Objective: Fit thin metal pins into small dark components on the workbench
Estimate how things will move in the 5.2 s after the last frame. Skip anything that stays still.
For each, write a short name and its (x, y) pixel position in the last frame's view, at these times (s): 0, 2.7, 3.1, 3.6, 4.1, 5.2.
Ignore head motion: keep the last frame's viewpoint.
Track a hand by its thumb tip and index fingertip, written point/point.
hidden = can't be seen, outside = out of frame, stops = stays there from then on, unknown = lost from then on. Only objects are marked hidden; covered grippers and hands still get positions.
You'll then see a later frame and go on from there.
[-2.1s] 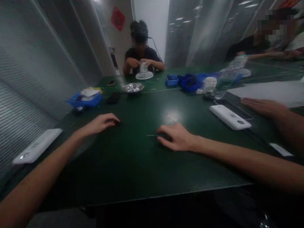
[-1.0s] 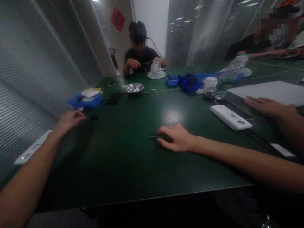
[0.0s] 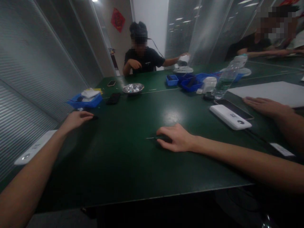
small black component: (95, 118) (96, 118) (96, 117) (96, 118) (101, 118) (147, 143)
left hand: (92, 118)/(92, 116) (94, 118)/(94, 118) (95, 118)/(94, 118) (95, 118)/(93, 117) (103, 119)/(101, 117) (146, 145)/(148, 143)

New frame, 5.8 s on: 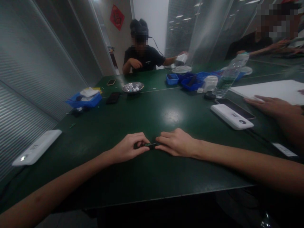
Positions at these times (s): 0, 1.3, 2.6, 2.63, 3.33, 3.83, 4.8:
small black component: (149, 146) (147, 144) (94, 114) stops
dark-handled tool with thin metal shaft: (158, 144) (172, 120) (157, 155) (158, 154) (156, 152) (157, 146) (158, 143)
left hand: (149, 149)/(150, 148) (144, 146)/(151, 143) (92, 117)/(93, 113) (91, 118)/(92, 113) (87, 116)/(86, 114) (92, 113)/(92, 111) unknown
right hand: (158, 149)/(157, 143) (174, 109)/(169, 120) (158, 163)/(152, 162) (158, 163)/(152, 163) (155, 163)/(152, 156) (155, 157)/(154, 152) (155, 153)/(156, 150)

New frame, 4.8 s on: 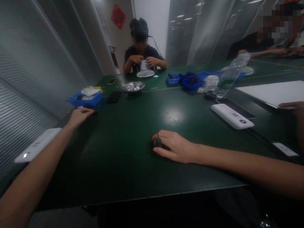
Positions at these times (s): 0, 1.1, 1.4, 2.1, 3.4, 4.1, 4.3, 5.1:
small black component: (95, 113) (147, 137) (147, 137) (149, 140) (139, 133) (89, 114) stops
dark-handled tool with thin metal shaft: (158, 141) (163, 131) (163, 134) (159, 138) (165, 129) (163, 132) stops
right hand: (156, 151)/(157, 148) (164, 134)/(161, 130) (161, 139)/(160, 133) (159, 144)/(157, 137) (161, 132)/(165, 131) (161, 134)/(164, 134) stops

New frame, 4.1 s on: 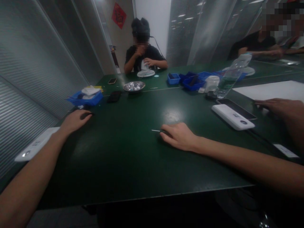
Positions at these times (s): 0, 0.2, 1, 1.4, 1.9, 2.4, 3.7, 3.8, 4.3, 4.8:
small black component: (89, 113) (90, 115) (90, 115) (90, 115) (90, 115) (90, 115) (111, 117) (128, 126) (143, 141) (147, 143)
dark-handled tool with thin metal shaft: (163, 132) (163, 132) (163, 133) (162, 133) (161, 133) (161, 132) (161, 133) (161, 134) (161, 139) (156, 140)
left hand: (91, 116)/(91, 113) (86, 115)/(87, 112) (86, 114)/(84, 114) (91, 113)/(89, 112) (92, 114)/(90, 113) unknown
right hand: (161, 134)/(164, 134) (161, 135)/(164, 134) (161, 136)/(163, 135) (159, 135)/(163, 135) (159, 135)/(162, 134) (159, 135)/(162, 134) (159, 136)/(161, 134) (159, 137)/(159, 133) (160, 143)/(157, 138) (157, 145)/(153, 138)

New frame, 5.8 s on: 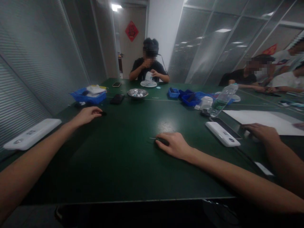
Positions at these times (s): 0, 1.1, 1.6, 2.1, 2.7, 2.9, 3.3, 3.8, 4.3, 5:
small black component: (103, 113) (103, 113) (103, 113) (103, 113) (102, 113) (103, 113) (103, 113) (146, 142) (146, 142) (148, 145)
dark-handled tool with thin metal shaft: (161, 140) (160, 141) (160, 141) (160, 141) (160, 141) (160, 141) (160, 141) (159, 142) (159, 142) (156, 145)
left hand: (103, 116)/(102, 112) (105, 113)/(104, 112) (102, 113)/(102, 112) (102, 112)/(101, 111) (102, 114)/(104, 114) (102, 114)/(104, 113) (103, 115)/(105, 114) (144, 144)/(147, 142) (145, 142)/(148, 142) (146, 146)/(148, 144)

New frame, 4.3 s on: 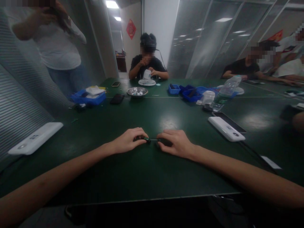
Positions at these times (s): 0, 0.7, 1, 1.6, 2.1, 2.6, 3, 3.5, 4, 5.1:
small black component: (147, 141) (150, 144) (150, 144) (122, 126) (106, 116) (103, 116) stops
dark-handled tool with thin metal shaft: (161, 141) (158, 143) (158, 143) (166, 135) (165, 136) stops
left hand: (146, 142)/(149, 141) (148, 145)/(150, 143) (148, 145)/(151, 143) (141, 159)/(149, 158) (107, 118)/(108, 115) (96, 114)/(95, 112) (96, 113)/(94, 112) (106, 114)/(104, 113) (106, 115)/(103, 113) (106, 116)/(104, 115)
right hand: (160, 144)/(158, 139) (159, 146)/(156, 141) (157, 147)/(153, 142) (162, 136)/(160, 134) (161, 138)/(159, 135) stops

